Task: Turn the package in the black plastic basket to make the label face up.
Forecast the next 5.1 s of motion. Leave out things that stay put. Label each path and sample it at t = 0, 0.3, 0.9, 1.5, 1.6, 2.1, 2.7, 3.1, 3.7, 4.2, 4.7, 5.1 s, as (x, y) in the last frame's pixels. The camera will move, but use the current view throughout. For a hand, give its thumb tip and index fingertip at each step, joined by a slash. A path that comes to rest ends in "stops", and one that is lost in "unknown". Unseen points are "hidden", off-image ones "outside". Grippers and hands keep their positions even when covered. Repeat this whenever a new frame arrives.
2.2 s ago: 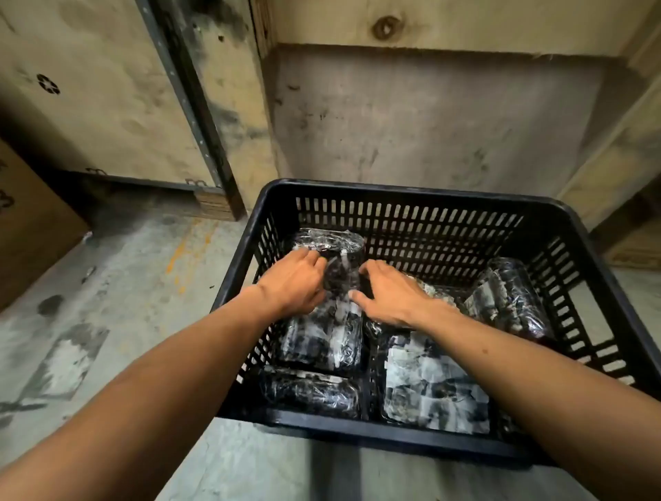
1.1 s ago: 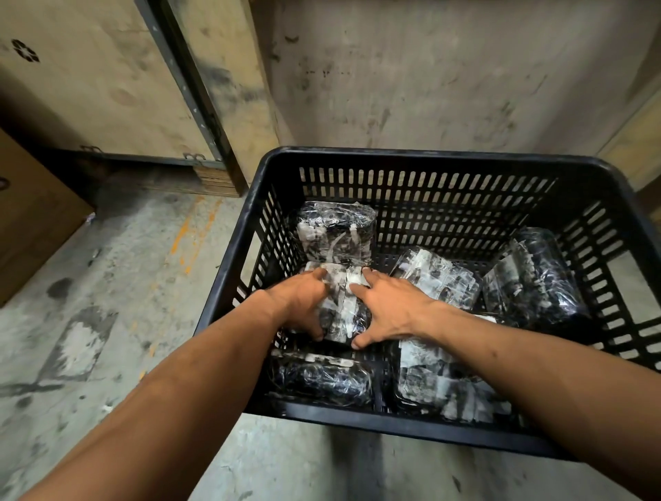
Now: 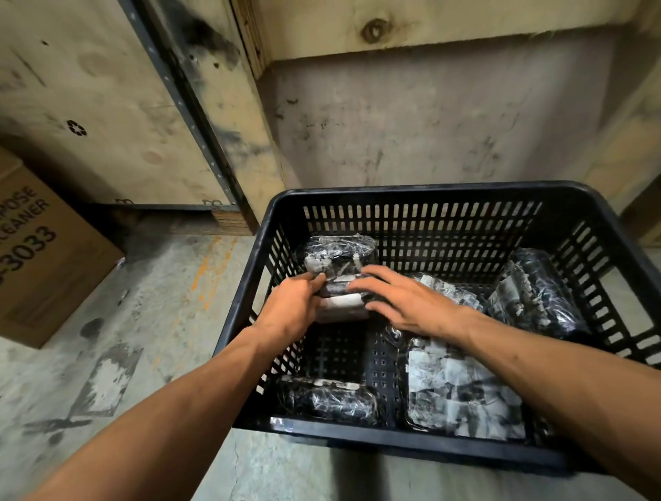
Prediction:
small black plastic-wrapped package with white label: (343, 300) (356, 289) (363, 260) (360, 280) (355, 290) (340, 323) (342, 334) (343, 333) (341, 329) (340, 354) stops
plastic-wrapped boxy package with white label: (340, 254) (340, 254) (340, 254) (340, 254) (340, 254) (340, 254) (340, 254) (340, 254) (340, 254) (340, 254) (344, 261) (349, 278)
left hand: (320, 295)/(324, 271) (331, 276)/(335, 257) (339, 224)/(332, 197) (344, 259)/(305, 222) (340, 268)/(304, 232) (320, 319)/(303, 273) (328, 349)/(308, 311) (321, 359)/(320, 302) (322, 348)/(322, 297) (332, 285)/(333, 265) (336, 266)/(330, 246) (340, 277)/(329, 258)
right hand: (370, 306)/(347, 286) (392, 270)/(358, 245) (412, 201)/(395, 190) (385, 256)/(405, 209) (380, 266)/(398, 220) (357, 351)/(375, 280) (362, 369)/(371, 303) (359, 365)/(360, 309) (360, 362)/(359, 308) (374, 290)/(368, 258) (362, 264)/(361, 251) (354, 283)/(355, 256)

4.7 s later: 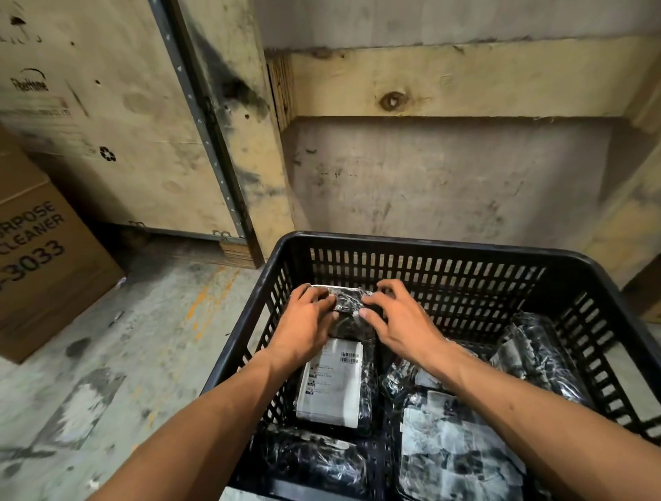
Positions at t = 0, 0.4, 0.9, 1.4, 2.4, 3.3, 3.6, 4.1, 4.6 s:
small black plastic-wrapped package with white label: (335, 382) (335, 382) (335, 382) (335, 382) (335, 382) (335, 382) (335, 382) (341, 413) (340, 395)
plastic-wrapped boxy package with white label: (345, 309) (347, 326) (348, 327) (373, 327) (347, 364) (340, 391) (344, 380) (345, 363) (347, 348)
left hand: (336, 311)/(332, 290) (338, 323)/(329, 301) (356, 324)/(340, 311) (360, 322)/(353, 286) (321, 360)/(305, 303) (306, 425)/(318, 336) (317, 413)/(324, 331) (313, 413)/(332, 324) (307, 381)/(330, 314)
right hand: (362, 312)/(362, 298) (353, 330)/(356, 303) (380, 324)/(377, 305) (412, 313)/(414, 272) (346, 402)/(381, 303) (369, 445)/(356, 336) (366, 432)/(360, 330) (362, 411)/(359, 325) (355, 396)/(356, 318)

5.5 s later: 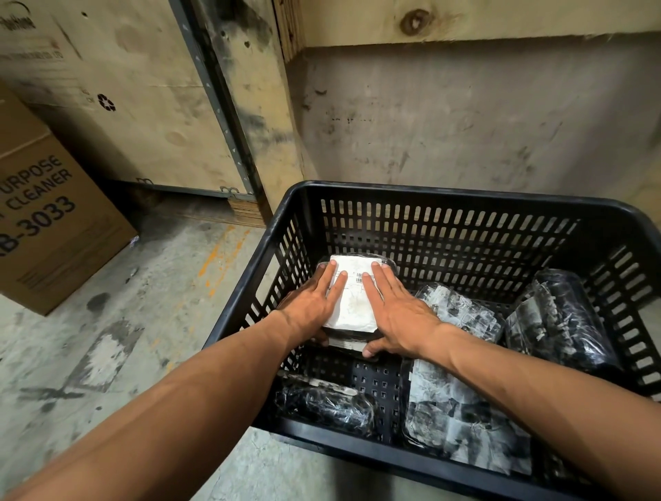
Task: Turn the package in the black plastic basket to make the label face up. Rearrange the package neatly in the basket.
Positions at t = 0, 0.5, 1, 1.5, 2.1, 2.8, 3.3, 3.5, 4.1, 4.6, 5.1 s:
plastic-wrapped boxy package with white label: (353, 295) (337, 350) stops
black bubble-wrapped package with white label: (324, 407) (324, 407) (334, 394) (339, 368) (376, 264) (380, 259) (393, 194) (395, 199) (375, 222) (359, 271) (356, 282)
left hand: (315, 322)/(341, 265) (343, 343)/(342, 290) (326, 389)/(336, 361) (325, 360)/(336, 333) (345, 227)/(338, 210) (352, 233)/(358, 191) (360, 192)/(349, 120) (365, 201)/(363, 130) (364, 233)/(312, 189) (341, 284)/(319, 239) (326, 290)/(325, 260)
right hand: (362, 350)/(367, 268) (365, 349)/(359, 283) (345, 399)/(350, 376) (348, 359)/(352, 329) (410, 264)/(420, 202) (412, 209)/(424, 163) (424, 185)/(441, 161) (435, 178)/(447, 148) (394, 228)/(428, 171) (356, 318)/(398, 247) (360, 337)/(394, 251)

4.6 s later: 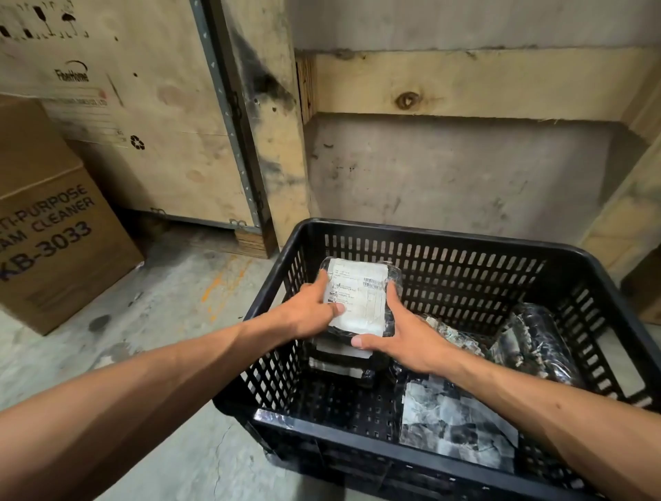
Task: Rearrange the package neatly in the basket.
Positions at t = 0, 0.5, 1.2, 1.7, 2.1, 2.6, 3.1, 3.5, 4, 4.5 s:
black bubble-wrapped package with white label: (357, 299) (354, 309) stops
large rounded black wrapped package with white label: (456, 425) (456, 425) (456, 425) (456, 425) (463, 423) (469, 432) (485, 446) (484, 441) stops
black taped package with white label: (450, 339) (450, 339) (450, 339) (450, 339) (450, 339) (450, 339) (450, 339) (450, 339) (449, 358) (450, 367)
left hand: (342, 309)/(323, 269) (328, 315)/(326, 288) (367, 310)/(350, 270) (453, 375)/(440, 349) (448, 383)/(443, 381) (444, 397)/(449, 401) (462, 420)/(460, 383) (469, 387)/(457, 370) (449, 372)/(437, 314) (453, 390)/(441, 322)
right hand: (355, 340)/(392, 279) (357, 360)/(389, 282) (410, 353)/(422, 281) (462, 373)/(458, 345) (466, 382)/(459, 374) (470, 395)/(468, 404) (489, 429)/(469, 415) (491, 383)/(477, 366) (458, 353)/(448, 314) (459, 353)/(469, 339)

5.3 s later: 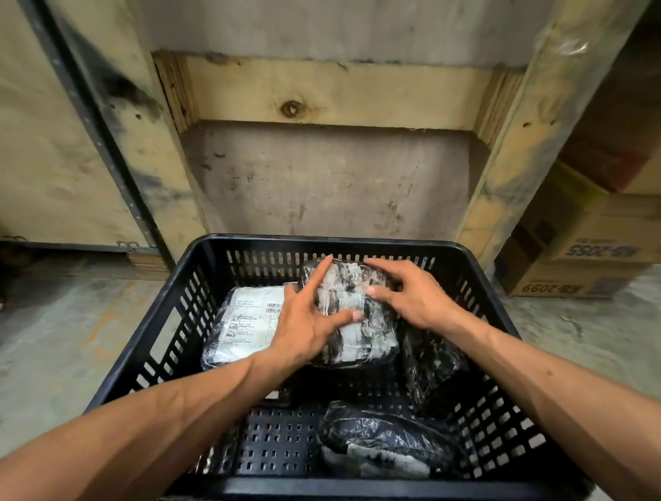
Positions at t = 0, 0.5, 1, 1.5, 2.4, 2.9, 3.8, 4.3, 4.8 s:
black taped package with white label: (349, 312) (320, 264) (317, 240) (320, 267) (337, 291) (362, 345) (347, 345) (346, 343) (335, 395)
left hand: (367, 314)/(332, 252) (330, 274)/(327, 231) (321, 238)/(320, 217) (312, 220)/(311, 180) (348, 319)/(319, 230) (350, 378)/(327, 289) (337, 387)/(324, 341) (328, 373)/(321, 336) (350, 372)/(349, 351)
right hand: (365, 286)/(363, 255) (371, 257)/(359, 235) (360, 251)/(361, 219) (366, 251)/(379, 196) (371, 270)/(383, 227) (383, 384)/(391, 292) (367, 381)/(366, 326) (364, 379)/(359, 330) (363, 374)/(353, 341)

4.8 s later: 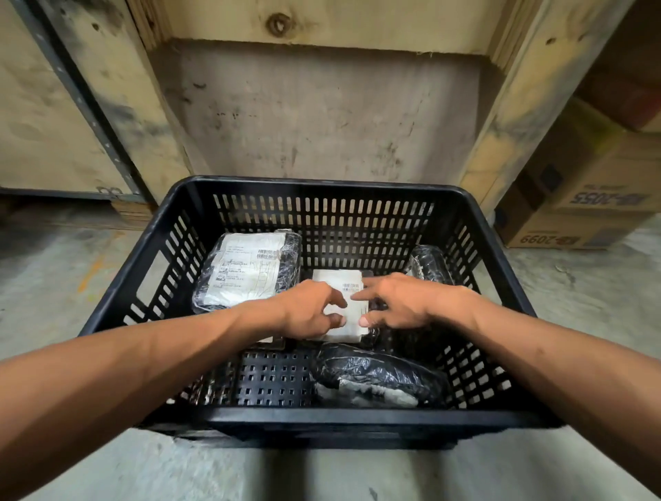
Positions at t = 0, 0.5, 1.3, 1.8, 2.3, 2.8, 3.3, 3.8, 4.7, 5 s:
large rounded black wrapped package with white label: (378, 377) (367, 370) (356, 273) (359, 246) (356, 252) (357, 250) (364, 276) (349, 283) (341, 292) (336, 292)
left hand: (345, 317)/(344, 298) (337, 375)/(346, 361) (338, 274)/(348, 243) (358, 265)/(352, 216) (349, 231)/(344, 227) (335, 249)/(333, 219) (348, 263)/(317, 221) (333, 272)/(312, 238) (329, 316)/(327, 270) (322, 316)/(318, 270)
right hand: (358, 320)/(347, 289) (405, 389)/(386, 360) (390, 245)/(382, 234) (378, 225)/(389, 216) (392, 240)/(400, 208) (401, 219)/(387, 181) (382, 260)/(395, 216) (368, 272)/(378, 237) (362, 342)/(355, 271) (356, 337)/(346, 276)

